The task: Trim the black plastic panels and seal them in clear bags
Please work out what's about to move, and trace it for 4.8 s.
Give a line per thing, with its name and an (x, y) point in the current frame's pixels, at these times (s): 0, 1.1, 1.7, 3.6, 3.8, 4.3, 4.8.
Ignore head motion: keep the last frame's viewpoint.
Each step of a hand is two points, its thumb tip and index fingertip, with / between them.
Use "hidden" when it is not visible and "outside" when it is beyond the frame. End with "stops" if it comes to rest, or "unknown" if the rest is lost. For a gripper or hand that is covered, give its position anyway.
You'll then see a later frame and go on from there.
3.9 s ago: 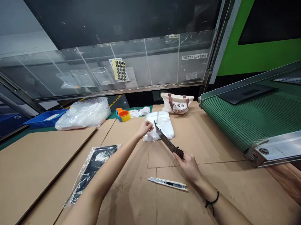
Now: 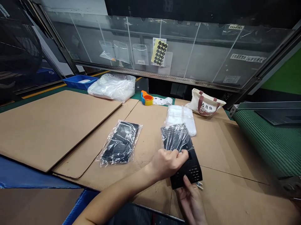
black plastic panel: (182, 156) (157, 145) (153, 150) (147, 148) stops
black plastic panel: (281, 117) (281, 117) (281, 117) (254, 114) (188, 156) (160, 184) (164, 181)
utility knife: (199, 185) (199, 185) (199, 185) (199, 185) (195, 179) (186, 169) (185, 167)
clear plastic bag: (177, 141) (158, 145) (153, 152) (147, 150) stops
left hand: (180, 154)/(183, 153) (153, 169)/(151, 183) (139, 169)/(142, 161) (163, 179)/(165, 168) (164, 166)/(166, 155) (162, 166)/(171, 167) (162, 166)/(171, 171)
right hand: (183, 178)/(179, 173) (154, 165)/(151, 148) (161, 171)/(157, 157) (251, 126)/(259, 122) (205, 173)/(205, 161) (189, 174)/(185, 174) (190, 175)/(181, 161)

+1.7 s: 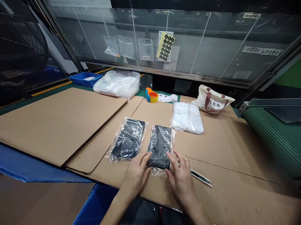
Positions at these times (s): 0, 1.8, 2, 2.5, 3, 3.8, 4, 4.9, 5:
black plastic panel: (160, 147) (154, 144) stops
black plastic panel: (287, 114) (269, 108) (196, 149) (170, 174) (173, 169) stops
utility knife: (198, 176) (198, 176) (197, 172) (194, 164) (197, 159) (192, 161) (194, 152) (196, 156) (192, 164)
clear plastic bag: (160, 149) (154, 147) stops
left hand: (148, 165)/(151, 157) (172, 175)/(173, 164) (174, 163)/(174, 152) (170, 163)/(178, 164) (170, 162)/(180, 168) (172, 163)/(179, 172) stops
right hand: (170, 167)/(165, 154) (266, 123)/(274, 119) (216, 170)/(214, 159) (197, 171)/(193, 171) (201, 172)/(191, 158) (200, 171)/(188, 160) (202, 164)/(191, 152) (203, 169)/(190, 157) (201, 174)/(188, 164)

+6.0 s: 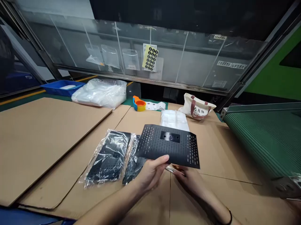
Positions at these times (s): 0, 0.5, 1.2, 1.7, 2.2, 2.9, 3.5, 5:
black plastic panel: (168, 145) (176, 151) (181, 152) (181, 152) (183, 150) (178, 151) (173, 151) (172, 156)
utility knife: (174, 170) (183, 168) stops
left hand: (170, 154)/(170, 141) (166, 159)/(171, 160) (157, 149)/(162, 146) (156, 149)/(162, 147) (157, 149)/(163, 150) (157, 146)/(153, 135) (155, 142)/(152, 133) (156, 143)/(154, 135)
right hand: (174, 169)/(173, 166) (197, 150)/(194, 149) (204, 152)/(200, 150) (205, 152)/(200, 150) (206, 151)/(201, 150) (203, 154)/(196, 151) (202, 155)/(190, 150) (203, 148)/(192, 153)

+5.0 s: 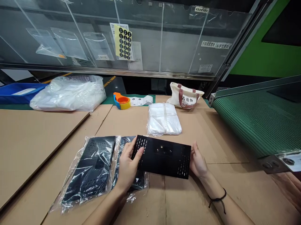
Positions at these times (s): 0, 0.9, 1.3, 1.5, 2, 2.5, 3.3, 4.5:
black plastic panel: (162, 156) (159, 160) (160, 154) (159, 153) (167, 145) (171, 147) (143, 184) (114, 194)
utility knife: (172, 172) (172, 172) (172, 172) (172, 172) (172, 172) (172, 172) (172, 172) (162, 169)
left hand: (142, 146)/(139, 136) (148, 150)/(134, 135) (136, 148)/(137, 134) (137, 151)/(133, 133) (144, 152)/(138, 135) (153, 161)/(140, 137) (140, 146)/(145, 145) (128, 152)/(133, 150)
right hand: (194, 141)/(183, 148) (178, 156)/(174, 151) (180, 162)/(177, 158) (182, 160)/(178, 161) (185, 154)/(194, 143) (191, 150)/(194, 142) outside/(147, 215) (163, 171)/(159, 163)

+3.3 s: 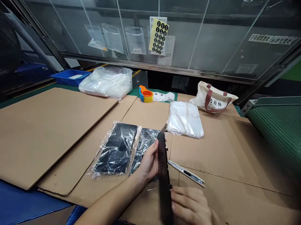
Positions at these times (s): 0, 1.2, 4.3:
black plastic panel: (164, 177) (137, 177) (225, 127)
utility knife: (186, 173) (179, 169) (186, 172)
left hand: (162, 140)/(166, 140) (152, 142)/(155, 142) (186, 133)/(195, 130)
right hand: outside/(169, 209) (179, 170)/(175, 162) (232, 148)/(227, 143)

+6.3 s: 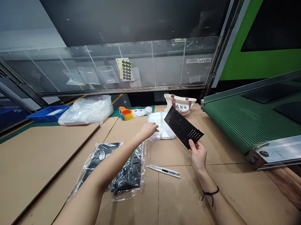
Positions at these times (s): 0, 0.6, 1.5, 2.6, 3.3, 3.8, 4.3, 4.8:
black plastic panel: (183, 128) (175, 130) (174, 131) (177, 159) (174, 168) (183, 168) (180, 168) (162, 174)
clear plastic bag: hidden (154, 129) (154, 130) (155, 126) (154, 132) (160, 135) (160, 137) (151, 158)
left hand: (158, 131)/(156, 128) (157, 126)/(155, 125) (158, 132)/(156, 132) (155, 130)/(154, 131) (155, 143)/(154, 147) (154, 148)/(163, 142) (158, 151)/(167, 143) (165, 166)/(172, 156)
right hand: (190, 139)/(188, 137) (183, 143)/(182, 143) (184, 144)/(183, 143) (198, 159)/(196, 158) (193, 179)/(192, 176) (192, 186)/(191, 186) (186, 188)/(187, 186) (170, 195)/(174, 194)

